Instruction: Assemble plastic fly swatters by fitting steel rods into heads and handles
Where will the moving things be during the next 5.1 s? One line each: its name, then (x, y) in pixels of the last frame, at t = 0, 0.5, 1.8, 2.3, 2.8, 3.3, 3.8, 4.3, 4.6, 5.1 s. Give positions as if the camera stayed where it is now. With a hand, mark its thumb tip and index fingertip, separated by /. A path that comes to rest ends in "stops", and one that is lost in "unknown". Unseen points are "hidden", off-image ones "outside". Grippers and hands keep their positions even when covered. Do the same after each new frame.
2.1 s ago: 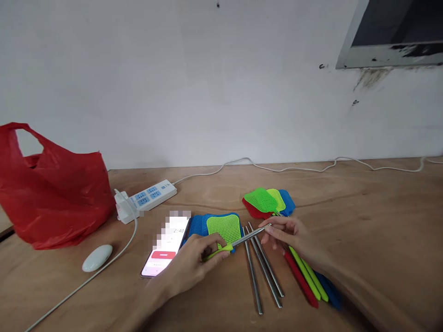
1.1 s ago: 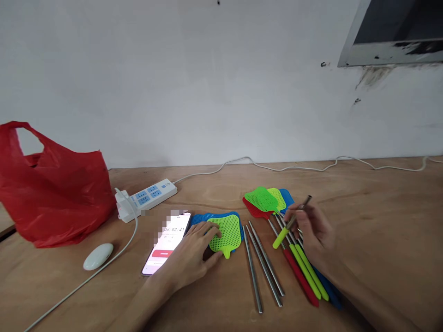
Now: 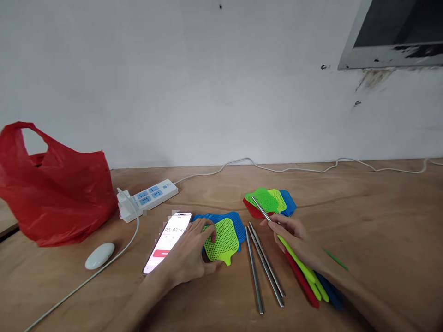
steel rod with lime green handle: (278, 234) (277, 235) (280, 266) (279, 259) (279, 263) (280, 265) (280, 270) (289, 265) (282, 252) (243, 250)
lime green swatter head: (221, 241) (219, 242) (219, 228) (213, 224) (210, 226) (210, 226) (214, 228) (219, 223) (264, 192) (288, 205)
left hand: (219, 263)/(214, 246) (219, 267)/(212, 244) (225, 245)/(217, 222) (213, 223)/(209, 209) (211, 225)/(207, 200) (211, 227)/(207, 199) (217, 230)/(212, 203) (212, 219)/(207, 197) (196, 207)/(200, 207) (223, 229)/(223, 245)
right hand: (269, 220)/(261, 227) (268, 221)/(260, 229) (260, 261)/(253, 262) (258, 249)/(252, 248) (257, 256)/(251, 255) (258, 259)/(250, 256) (253, 258)/(248, 263) (259, 247)/(260, 251) (271, 219)/(268, 226) (267, 222)/(256, 224)

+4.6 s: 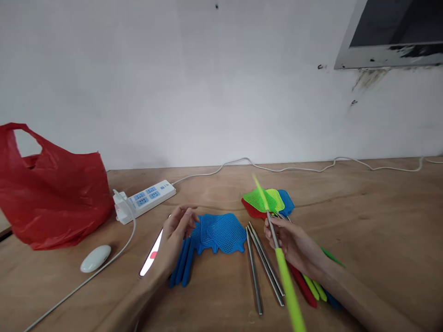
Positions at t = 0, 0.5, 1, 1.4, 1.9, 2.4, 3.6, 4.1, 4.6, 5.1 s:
steel rod with lime green handle: (279, 253) (240, 251) (243, 251) (235, 260) (228, 261) (228, 259) (227, 270) (225, 272) (216, 272) (215, 290)
lime green swatter head: (261, 193) (284, 205) (283, 204) (282, 208) (283, 217) (281, 216) (288, 230) (299, 238) (308, 238) (317, 254)
left hand: (193, 208)/(197, 208) (220, 230)/(220, 246) (241, 270)/(233, 270) (244, 267)/(237, 271) (244, 258)/(235, 277) (244, 258)/(235, 277) (239, 271)/(222, 291) (235, 273)/(227, 284) (220, 277)/(208, 292) (220, 290)/(209, 304)
right hand: (268, 219)/(265, 227) (264, 223)/(253, 225) (266, 221)/(257, 219) (260, 232)/(255, 230) (257, 235)/(255, 235) (255, 236)/(251, 237) (259, 260)/(249, 268) (253, 264)/(255, 261) (262, 256)/(267, 265) (268, 268)/(270, 278)

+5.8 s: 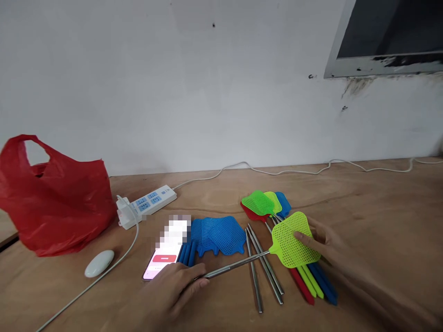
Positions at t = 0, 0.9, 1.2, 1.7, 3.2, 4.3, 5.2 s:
steel rod with lime green handle: (208, 276) (220, 280) (223, 268) (246, 257) (302, 271) stops
lime green swatter head: (296, 240) (289, 255) (289, 244) (289, 209) (265, 208) stops
steel rod: (253, 271) (253, 271) (253, 271) (253, 271) (254, 271) (259, 271) (266, 236)
blue swatter handle: (192, 255) (192, 255) (192, 255) (192, 255) (192, 255) (199, 272) (211, 269)
left hand: (206, 281)/(200, 294) (216, 287)/(210, 297) (220, 271)/(214, 288) (230, 252)/(227, 272) (194, 243)/(194, 242) (209, 246)/(206, 248) (220, 247)/(226, 250)
right hand: (292, 232)/(283, 221) (286, 243)/(280, 236) (289, 227)/(282, 229) (270, 218)/(265, 223) (254, 269)/(251, 263) (255, 282)/(256, 274) (261, 232)/(260, 221)

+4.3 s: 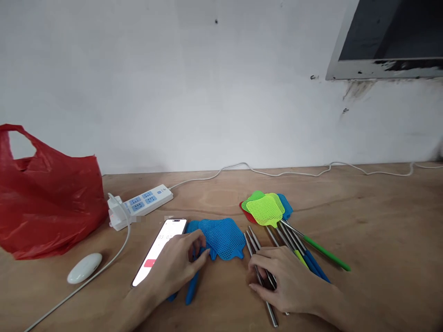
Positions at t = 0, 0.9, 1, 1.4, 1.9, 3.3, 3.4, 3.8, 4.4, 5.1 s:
steel rod: (260, 278) (268, 239) (270, 238) (272, 235) (261, 241) (266, 234) (276, 232) (277, 239) (290, 239) (267, 231)
blue swatter handle: (195, 279) (208, 275) (204, 276) (209, 269) (207, 270) (230, 263) (259, 274) (248, 271) (268, 272) (270, 279)
blue swatter head: (227, 239) (227, 239) (227, 239) (227, 239) (227, 239) (227, 239) (227, 239) (227, 239) (222, 242) (217, 242)
left hand: (206, 250)/(203, 251) (218, 250)/(224, 254) (219, 248)/(228, 257) (220, 265)/(224, 255) (219, 264)/(222, 264) (216, 241)/(221, 256) (214, 242)/(218, 245) (219, 260)/(226, 250) (220, 266)/(215, 249) (219, 263)/(207, 258)
right hand: (256, 290)/(256, 281) (263, 235)/(261, 223) (267, 229)/(262, 218) (274, 220)/(267, 231) (270, 224)/(263, 234) (267, 229)/(264, 237) (276, 220)/(274, 231) (275, 237)/(271, 243) (285, 240)/(278, 252) (262, 241)/(256, 254)

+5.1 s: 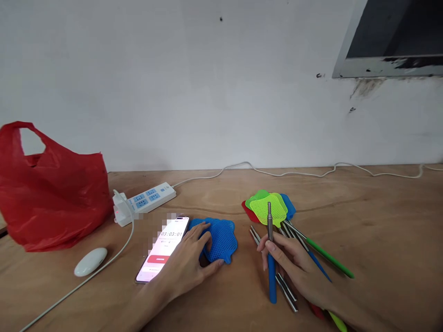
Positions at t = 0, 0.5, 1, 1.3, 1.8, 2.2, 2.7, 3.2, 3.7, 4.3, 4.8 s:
steel rod: (270, 231) (259, 240) (255, 270) (255, 269) (253, 267) (253, 268) (256, 261) (256, 264) (257, 266) (267, 241) (283, 235)
blue swatter handle: (272, 279) (298, 290) (318, 308) (317, 306) (312, 307) (309, 306) (313, 304) (312, 306) (308, 308) (314, 300) (320, 290)
blue swatter head: (219, 241) (219, 241) (215, 240) (216, 238) (213, 236) (213, 237) (212, 231) (211, 232) (213, 235) (233, 203) (255, 197)
left hand: (220, 261)/(209, 256) (222, 261)/(211, 242) (217, 252)/(209, 237) (218, 253)/(209, 236) (221, 251)/(207, 235) (216, 253)/(210, 230) (209, 229)/(202, 211) (212, 235)/(206, 210) (214, 239)/(207, 211) (199, 218)/(202, 212) (213, 240)/(216, 240)
right hand: (265, 241)/(258, 253) (259, 243)/(251, 248) (258, 276)/(250, 283) (257, 274)/(249, 281) (252, 269)/(245, 280) (252, 271)/(247, 277) (255, 263)/(247, 265) (253, 264)/(245, 271) (252, 266)/(243, 274) (261, 238)/(260, 246) (273, 221)/(273, 219)

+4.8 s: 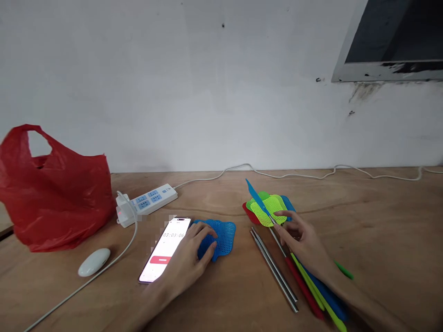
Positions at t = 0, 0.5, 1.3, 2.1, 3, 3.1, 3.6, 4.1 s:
steel rod: (284, 236) (280, 246) (270, 245) (270, 245) hidden hidden hidden hidden
blue swatter handle: (320, 289) (303, 294) (303, 307) stops
blue swatter head: (257, 198) (263, 210) (253, 214) stops
steel rod: (273, 271) (273, 271) (273, 271) (271, 280) (277, 268) (279, 255) (278, 239) (269, 246)
blue swatter handle: (181, 280) (181, 280) (189, 281) (203, 281) (216, 286) (215, 287) (217, 267) (217, 265)
left hand: (215, 240)/(218, 241) (208, 233)/(207, 234) (210, 241)/(202, 254) (204, 264)/(208, 266) (228, 280)/(214, 276) (226, 280)/(213, 280) (226, 265)/(219, 268) (227, 266)/(221, 265)
right hand: (274, 222)/(274, 220) (275, 236)/(272, 237) (264, 266)/(264, 266) (266, 269)/(273, 275) (267, 258)/(277, 263) (271, 249)/(278, 250) (275, 227)/(271, 236) (271, 236)/(266, 244)

